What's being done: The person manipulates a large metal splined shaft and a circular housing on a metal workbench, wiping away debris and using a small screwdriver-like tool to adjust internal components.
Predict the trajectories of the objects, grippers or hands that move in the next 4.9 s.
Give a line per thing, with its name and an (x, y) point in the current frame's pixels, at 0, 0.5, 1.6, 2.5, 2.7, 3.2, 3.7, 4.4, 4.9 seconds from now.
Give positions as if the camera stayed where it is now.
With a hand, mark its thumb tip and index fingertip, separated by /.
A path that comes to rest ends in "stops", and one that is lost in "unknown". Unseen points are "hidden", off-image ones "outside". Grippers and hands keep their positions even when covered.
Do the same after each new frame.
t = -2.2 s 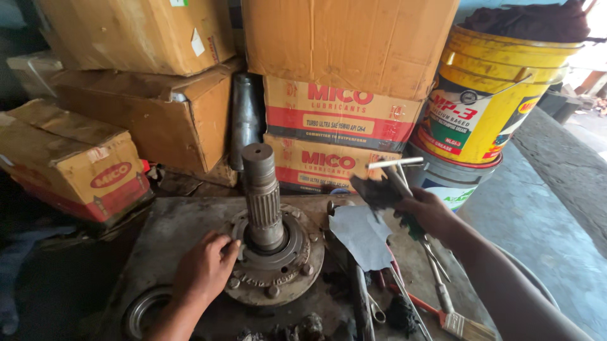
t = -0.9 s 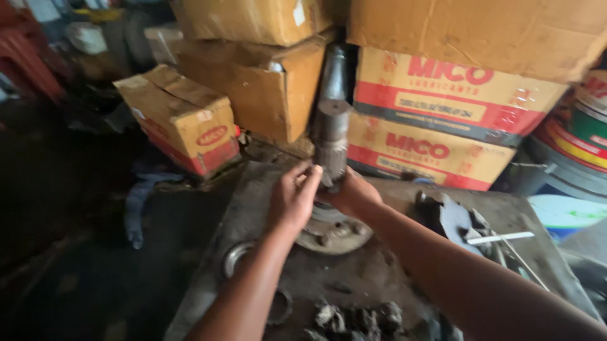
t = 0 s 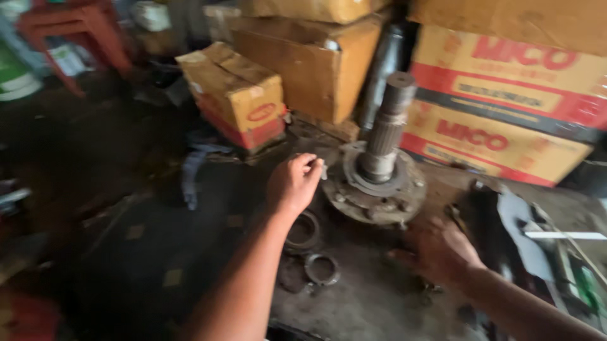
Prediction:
dirty wad of cotton rag: (398, 298) (398, 298) (420, 256) (518, 209) (495, 207) outside (565, 172) (460, 259) (460, 259)
grey-black sandpaper sheet: (522, 232) (522, 232) (522, 232) (522, 232) (551, 259) (604, 237) (564, 209) (492, 248) (492, 248)
small scrap of sandpaper: (322, 170) (299, 155) (349, 165) (350, 183) (359, 183) (359, 191) (358, 190) (358, 188) (349, 188)
T-handle socket wrench: (564, 242) (564, 242) (564, 242) (564, 242) (564, 242) (564, 242) outside outside outside
green-handled screwdriver: (583, 282) (583, 282) (583, 282) (583, 282) (583, 282) (583, 282) (583, 282) outside outside
left hand: (321, 162)/(314, 159) (297, 147)/(293, 149) (350, 162)/(344, 165) (351, 173)/(345, 174) (359, 176)/(352, 174) (359, 182)/(351, 180) (359, 181)/(352, 179) (358, 179)/(350, 178) (350, 180)/(343, 177)
right hand: (399, 258)/(399, 250) (307, 244)/(314, 225) (337, 254)/(334, 243) (546, 210)/(542, 195) (482, 233)/(504, 198) outside/(600, 217) (581, 192)/(579, 186) outside outside

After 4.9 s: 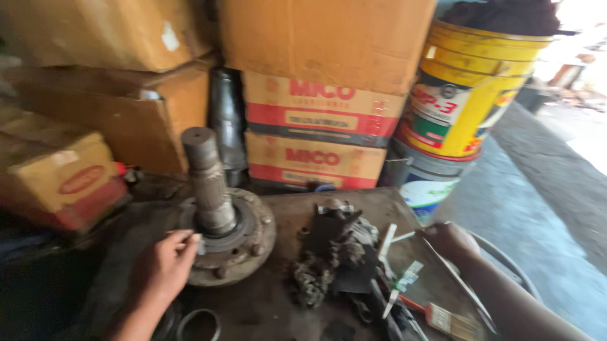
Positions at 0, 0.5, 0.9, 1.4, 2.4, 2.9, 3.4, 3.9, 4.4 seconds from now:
splined shaft with circular housing: (220, 224) (220, 224) (220, 224) (220, 224) (220, 224) (218, 223) (228, 222) (233, 244) (226, 241)
dirty wad of cotton rag: (324, 267) (322, 261) (381, 164) (364, 203) (347, 215) stops
grey-black sandpaper sheet: (341, 248) (337, 235) (391, 193) (382, 221) (374, 210) stops
T-handle socket wrench: (441, 258) (419, 250) stops
long-handled hammer: (361, 273) (361, 273) (361, 273) (361, 273) (395, 248) hidden hidden hidden (322, 266)
left hand: (196, 237)/(190, 234) (193, 239)/(188, 236) (201, 240)/(194, 239) (197, 240)/(193, 239) (196, 235)/(190, 235) (173, 174)/(182, 175) (202, 180)/(203, 181) (198, 191)/(203, 205) (196, 201)/(208, 206)
right hand: (420, 235)/(414, 230) (343, 254)/(354, 214) (404, 181)/(394, 181) (384, 205)/(403, 193) (373, 235)/(379, 220) (267, 181)/(266, 171) (221, 140)/(206, 153) (260, 185)/(269, 196) (285, 324)/(287, 322)

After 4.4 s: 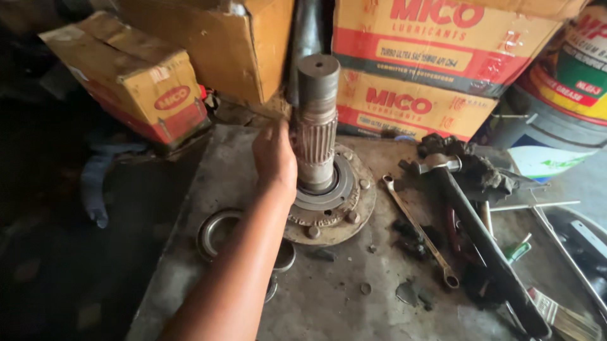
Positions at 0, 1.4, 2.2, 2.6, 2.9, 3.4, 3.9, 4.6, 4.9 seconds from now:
small scrap of sandpaper: hidden hidden (292, 163) (303, 178) (303, 184) hidden hidden hidden hidden
flat dark metal blade: hidden hidden (355, 161) (349, 161) (355, 161) (359, 161) (350, 161) (349, 162) (345, 169)
left hand: (284, 120)/(293, 128) (295, 105)/(295, 116) (301, 164)/(293, 164) (312, 180)/(302, 173) (312, 187)/(302, 178) (311, 186)/(300, 176) (313, 186)/(304, 174) (313, 186)/(305, 174) (315, 188)/(308, 178)
right hand: (368, 265)/(368, 263) (386, 211)/(377, 207) (354, 168)/(363, 163) (350, 171)/(362, 160) (350, 172)/(362, 165) (349, 173)/(355, 169) (344, 176)/(352, 170) stops

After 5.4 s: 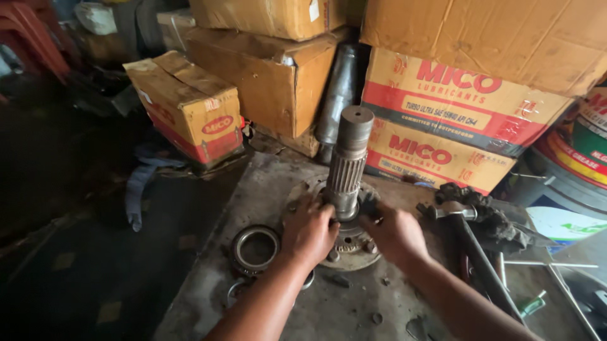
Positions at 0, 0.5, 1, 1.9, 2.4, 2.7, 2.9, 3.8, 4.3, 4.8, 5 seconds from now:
flat dark metal blade: (368, 206) (369, 207) (368, 207) (382, 205) (380, 192) (380, 197) (378, 194) (375, 200) (367, 212) (361, 222) (353, 226)
right hand: (361, 222)/(371, 218) (364, 220)/(374, 218) (365, 218)/(376, 215) (374, 214)/(378, 216) (375, 201)/(380, 200) (379, 205)/(381, 204) (377, 204)/(382, 201) (375, 211)/(384, 210) (371, 220)/(378, 217) (365, 228)/(373, 229) (366, 230)/(372, 230)

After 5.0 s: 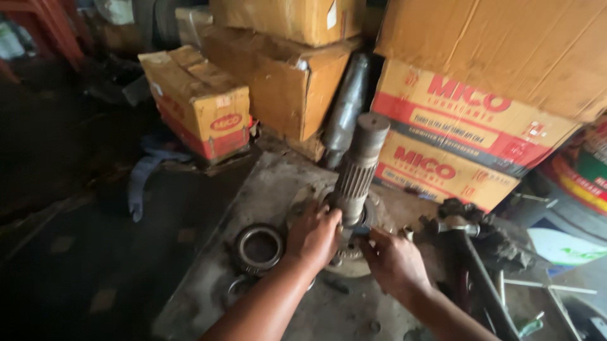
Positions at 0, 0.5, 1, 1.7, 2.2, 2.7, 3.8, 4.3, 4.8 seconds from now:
dirty wad of cotton rag: (495, 240) (495, 240) (495, 240) (480, 227) (522, 199) (536, 212) (410, 235) (376, 220) (369, 260)
grey-black sandpaper sheet: (522, 246) (522, 246) (522, 246) (522, 246) (504, 244) hidden (506, 237) stops
flat dark metal blade: (360, 231) (385, 269) (357, 296) stops
small black rag clump: hidden hidden (438, 284) (418, 291) stops
left hand: (340, 228)/(338, 219) (339, 224)/(333, 221) (339, 225)/(332, 222) (336, 228)/(329, 224) (336, 227)/(329, 223) (334, 225)/(327, 222) (335, 222)/(329, 221) (336, 217)/(329, 215) (340, 212)/(333, 211)
right hand: (371, 237)/(376, 237) (390, 277)/(385, 276) (423, 283)/(419, 272) (480, 254)/(499, 234) (561, 189)/(549, 185) outside/(593, 168) (414, 228)/(408, 217) (370, 223)/(381, 221) (337, 313)/(344, 310)

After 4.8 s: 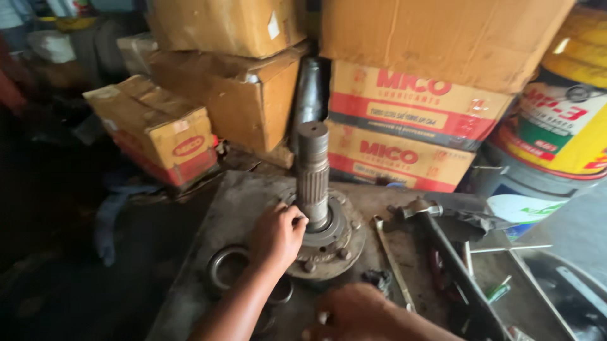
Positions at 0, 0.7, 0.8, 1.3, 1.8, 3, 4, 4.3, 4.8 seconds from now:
dirty wad of cotton rag: (345, 256) (341, 334) stops
left hand: (310, 218)/(304, 219) (330, 227)/(327, 225) (318, 225)/(311, 229) (298, 219)/(287, 214) (300, 227)/(287, 202) (305, 231)/(286, 202) (308, 234)/(289, 203) (309, 234)/(288, 203) (312, 235)/(293, 203)
right hand: (321, 319)/(328, 314) (354, 223)/(352, 213) (355, 221)/(354, 213) (340, 234)/(337, 220) (332, 266)/(327, 231) (319, 266)/(337, 217) (317, 276)/(333, 222) (313, 279)/(328, 223) (317, 277)/(333, 225)

